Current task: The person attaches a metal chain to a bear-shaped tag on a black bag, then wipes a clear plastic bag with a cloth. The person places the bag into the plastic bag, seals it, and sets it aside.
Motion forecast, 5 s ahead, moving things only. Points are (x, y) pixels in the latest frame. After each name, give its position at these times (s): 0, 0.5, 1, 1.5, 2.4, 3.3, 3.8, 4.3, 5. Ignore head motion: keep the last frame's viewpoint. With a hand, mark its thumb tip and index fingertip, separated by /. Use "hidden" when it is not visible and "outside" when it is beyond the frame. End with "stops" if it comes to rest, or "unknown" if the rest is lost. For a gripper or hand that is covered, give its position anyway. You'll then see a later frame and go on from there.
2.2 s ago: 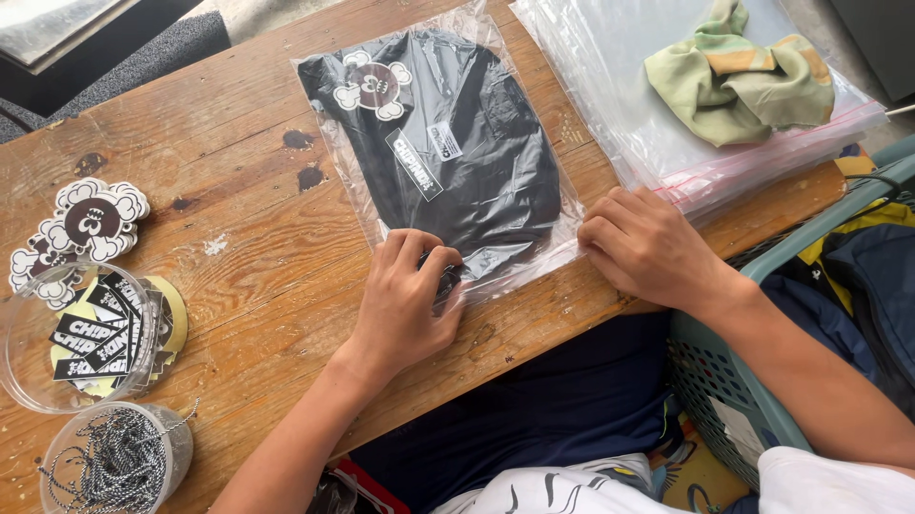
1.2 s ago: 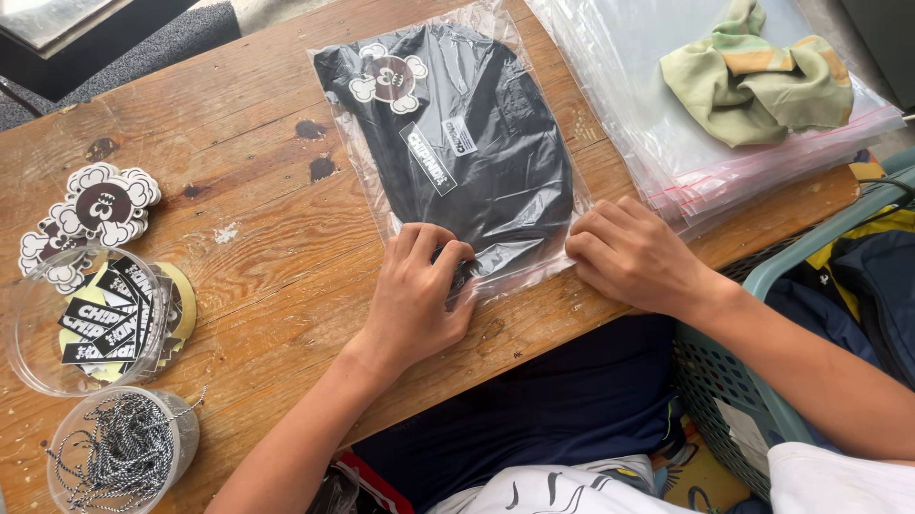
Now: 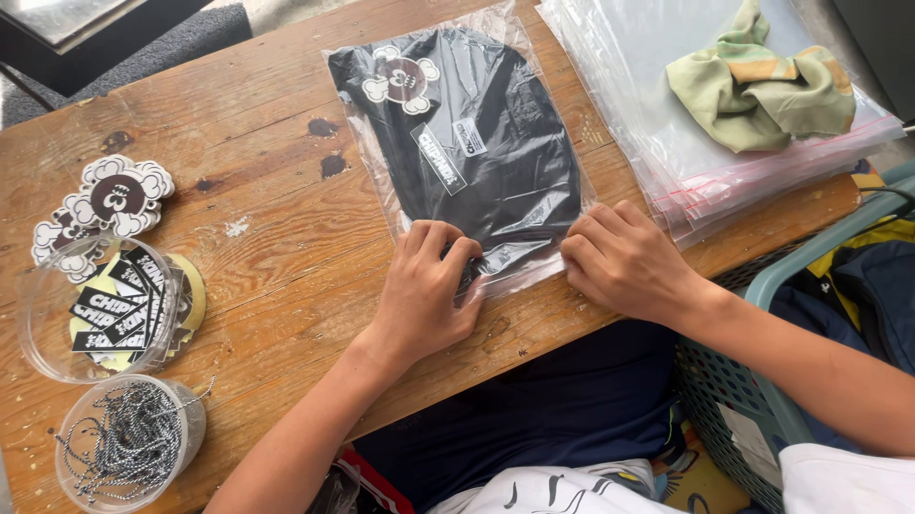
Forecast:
left hand: (478, 279)/(476, 258) (477, 279)/(474, 258) (476, 276)/(474, 256) (479, 276)/(477, 257) (482, 278)/(477, 258) (480, 285)/(480, 258) (475, 293)/(483, 259) (475, 289)/(482, 257) (467, 302)/(484, 257)
right hand: (562, 250)/(572, 252) (549, 253)/(558, 251) (545, 255)/(547, 259) (539, 262)/(537, 265) (526, 265)/(523, 266) (518, 272)/(515, 273) (507, 274)/(516, 270) (505, 276)/(501, 273) (499, 282)/(499, 277)

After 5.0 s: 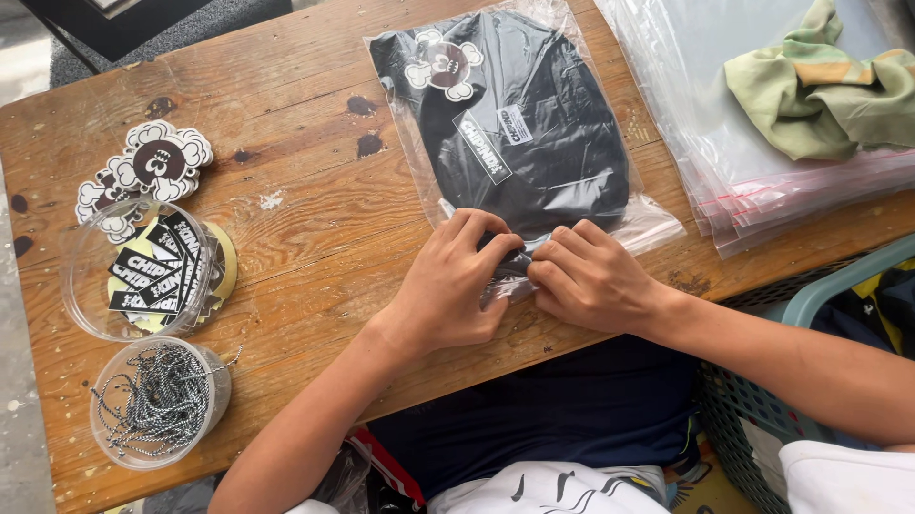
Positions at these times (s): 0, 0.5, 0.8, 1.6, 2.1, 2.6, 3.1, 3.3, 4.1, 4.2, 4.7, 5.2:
clear zip bag containing a black pouch with bear tag: (513, 137) (510, 141) (509, 139) (512, 140) (512, 140) (511, 140) (512, 140) (509, 141) (500, 224) (512, 226) (542, 244) (504, 243)
left hand: (495, 293)/(516, 248) (491, 295)/(516, 250) (486, 294)/(514, 250) (477, 307)/(521, 249) (481, 314)/(517, 264) (477, 317)/(525, 256) (473, 317)/(513, 267) (464, 321)/(502, 269) (498, 289)/(516, 216) (523, 290)/(528, 212) (577, 291)/(590, 229) (447, 238)/(449, 202)
right hand: (530, 275)/(531, 271) (522, 277)/(529, 273) (510, 282)/(521, 274) (504, 283)/(514, 275) (500, 282)/(512, 278) (491, 290)/(493, 281) (487, 295)/(495, 289) (518, 266)/(527, 248) (561, 98)/(576, 106) (595, 104)/(596, 112) (622, 161)/(573, 172) (480, 272)/(508, 154)

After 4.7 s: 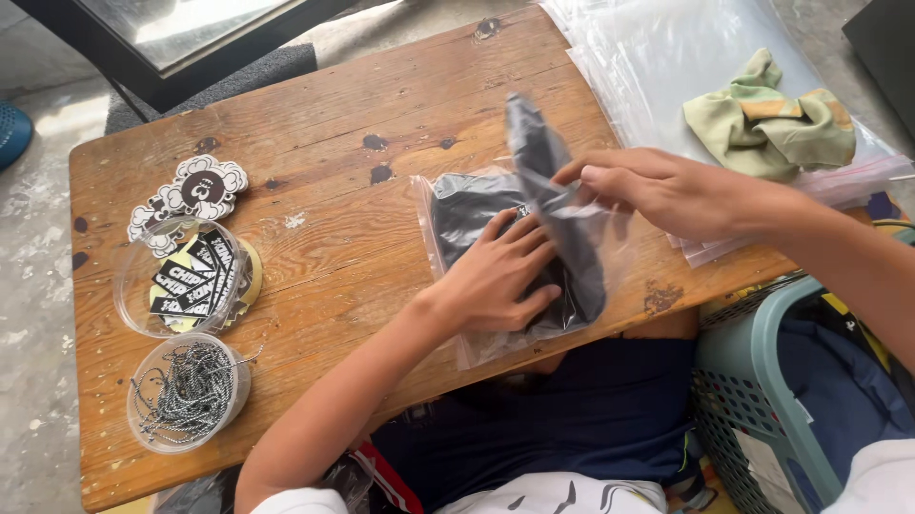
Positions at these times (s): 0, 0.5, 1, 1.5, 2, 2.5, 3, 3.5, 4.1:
clear zip bag containing a black pouch with bear tag: (526, 250) (494, 250) (485, 252) (486, 256) (492, 260) (490, 259) (487, 254) (491, 257) (499, 263)
left hand: (559, 292)/(569, 240) (445, 247)/(446, 216) (491, 249)/(480, 181) (487, 263)/(473, 191) (485, 258)/(473, 193) (495, 304)/(482, 304) (488, 297)/(479, 301) (492, 301)/(484, 301) (470, 285)/(468, 285)
right hand: (585, 174)/(550, 188) (472, 273)/(496, 175) (470, 325)/(480, 203) (470, 326)/(476, 217) (500, 360)/(489, 283) (476, 223)/(479, 206) (403, 199)/(410, 200) (405, 207)/(424, 206) (399, 204)/(402, 171)

